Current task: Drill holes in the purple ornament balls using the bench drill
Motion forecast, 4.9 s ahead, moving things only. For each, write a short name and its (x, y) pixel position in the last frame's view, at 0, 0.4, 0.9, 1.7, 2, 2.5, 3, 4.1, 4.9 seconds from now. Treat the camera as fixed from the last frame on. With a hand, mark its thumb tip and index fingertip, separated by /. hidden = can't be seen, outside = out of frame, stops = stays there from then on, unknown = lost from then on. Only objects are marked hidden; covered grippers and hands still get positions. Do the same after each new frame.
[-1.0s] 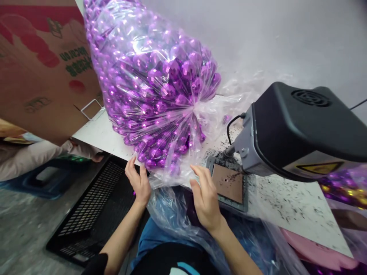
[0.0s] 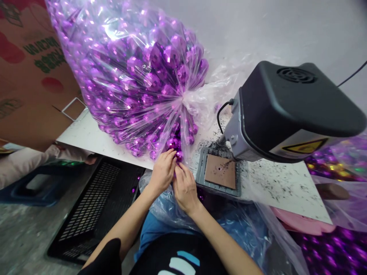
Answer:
purple faceted ornament ball: (172, 145) (175, 144) (173, 150) (185, 155) (190, 158) (212, 168) (222, 165) (224, 167) (224, 167)
purple faceted ornament ball: hidden (181, 161) (178, 165) (188, 164) (189, 168) (186, 164) stops
drill feed lever with red knob: hidden hidden hidden hidden (361, 122) (361, 122) (361, 122) (363, 116) (340, 192)
left hand: (176, 158)/(179, 153) (176, 149)/(179, 137) (178, 152)/(170, 141) (182, 154)/(183, 143) (192, 161)/(188, 150) (217, 170)/(213, 161) (224, 172)/(222, 156) (227, 169)/(225, 161) (230, 172)/(227, 162)
right hand: (174, 178)/(174, 164) (178, 168)/(183, 158) (173, 168)/(180, 162) (185, 167)/(190, 154) (184, 170)/(188, 159) (229, 200)/(224, 189) (239, 201)/(233, 193) outside/(339, 98) (307, 168)/(308, 168)

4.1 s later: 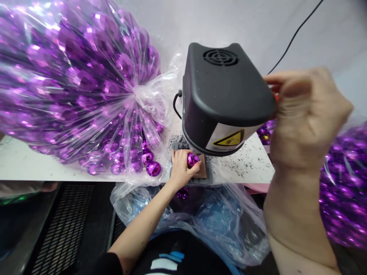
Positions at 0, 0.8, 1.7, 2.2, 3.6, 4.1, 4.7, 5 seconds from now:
purple faceted ornament ball: (153, 169) (153, 169) (153, 169) (153, 169) (172, 163) (187, 159) (193, 161) (193, 161)
drill feed lever with red knob: (277, 98) (274, 168) (251, 180) (240, 178) hidden (277, 99) (278, 109) (275, 161)
left hand: (197, 161)/(194, 155) (200, 164)/(195, 155) (200, 164)/(195, 155) (200, 164)/(195, 155) (173, 168)/(171, 152) (192, 163)/(186, 151) (197, 165)/(193, 153) (197, 166)/(194, 154)
right hand: (294, 80)/(260, 81) (249, 152)/(250, 152) (234, 164)/(232, 162) (230, 168)/(227, 166) (264, 78)/(259, 107) (259, 81)/(252, 97) (258, 97)/(256, 107) (250, 144)/(250, 144)

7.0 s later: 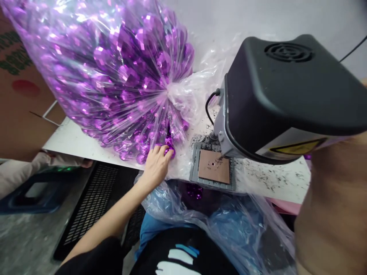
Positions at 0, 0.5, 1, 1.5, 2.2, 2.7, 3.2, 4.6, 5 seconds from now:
purple faceted ornament ball: (169, 150) (191, 159) (206, 156) (213, 160) (216, 163) (214, 167) (216, 165) (217, 162) (209, 194)
drill feed lever with red knob: hidden hidden outside (364, 104) outside (335, 159) (309, 198) hidden hidden
left hand: (170, 158)/(177, 153) (191, 163)/(193, 148) (210, 157)/(207, 147) (218, 164)/(214, 152) (223, 167)/(218, 159) (221, 169)/(221, 160) (222, 169)/(221, 159) (222, 166)/(220, 156) (214, 202)/(216, 180)

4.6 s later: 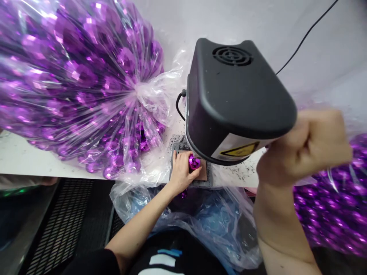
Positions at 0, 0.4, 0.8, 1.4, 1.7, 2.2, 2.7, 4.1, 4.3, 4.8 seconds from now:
purple faceted ornament ball: (194, 162) (188, 196) hidden hidden hidden hidden hidden hidden hidden hidden
purple faceted ornament ball: hidden hidden (140, 137) (178, 161) (185, 158) (193, 162) stops
drill feed lever with red knob: hidden hidden hidden (295, 107) (296, 107) (298, 107) (294, 107) hidden (247, 180) (248, 182)
left hand: (199, 165)/(196, 156) (193, 202)/(193, 180) (145, 147)/(146, 141) (177, 156)/(180, 159) (187, 158)/(183, 150) (196, 168)/(193, 155) (198, 164)/(193, 153) (200, 168)/(196, 155) stops
right hand: (299, 110)/(274, 125) (285, 83)/(276, 113) (283, 82)/(284, 116) (274, 85)/(289, 116) (287, 80)/(280, 113) (291, 76)/(281, 113) (287, 80)/(281, 112) unknown

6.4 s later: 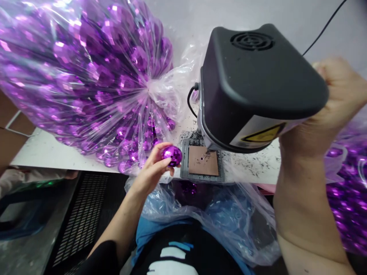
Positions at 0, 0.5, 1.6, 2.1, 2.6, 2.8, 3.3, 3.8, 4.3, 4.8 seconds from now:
purple faceted ornament ball: (172, 156) (192, 157) (205, 156) (205, 157) (205, 157) (205, 157) (205, 157) (206, 157) (201, 186) hidden
drill feed lever with red knob: hidden (322, 90) (323, 90) (313, 158) (283, 178) (281, 180) (273, 181) hidden hidden hidden
left hand: (170, 156)/(170, 144) (189, 154)/(194, 150) (210, 160)/(205, 150) (210, 161)/(208, 152) (210, 162)/(208, 151) (211, 161)/(208, 151) (212, 162)/(209, 151) (212, 163)/(208, 151) (203, 190)/(209, 174) (160, 149)/(160, 140)
right hand: (303, 68)/(314, 101) (301, 66)/(314, 101) (311, 62)/(303, 99) (292, 138)/(274, 146) (263, 163)/(256, 167) (261, 161)/(252, 165) (254, 169)/(251, 166) unknown

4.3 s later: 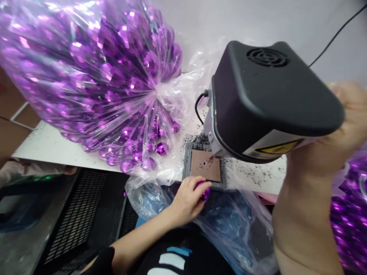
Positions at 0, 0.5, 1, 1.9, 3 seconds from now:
purple faceted ornament ball: (162, 148) (160, 148) (169, 154) (204, 159) (208, 161)
drill feed lever with red knob: hidden hidden hidden (335, 108) (300, 164)
left hand: (204, 195)/(211, 180) (163, 151)/(163, 142) (177, 163)/(169, 145) (208, 164)/(204, 152) (213, 166)/(210, 157)
right hand: (319, 87)/(320, 122) (317, 85)/(323, 122) (313, 86)/(324, 121) (336, 76)/(318, 116) (305, 157)/(285, 153)

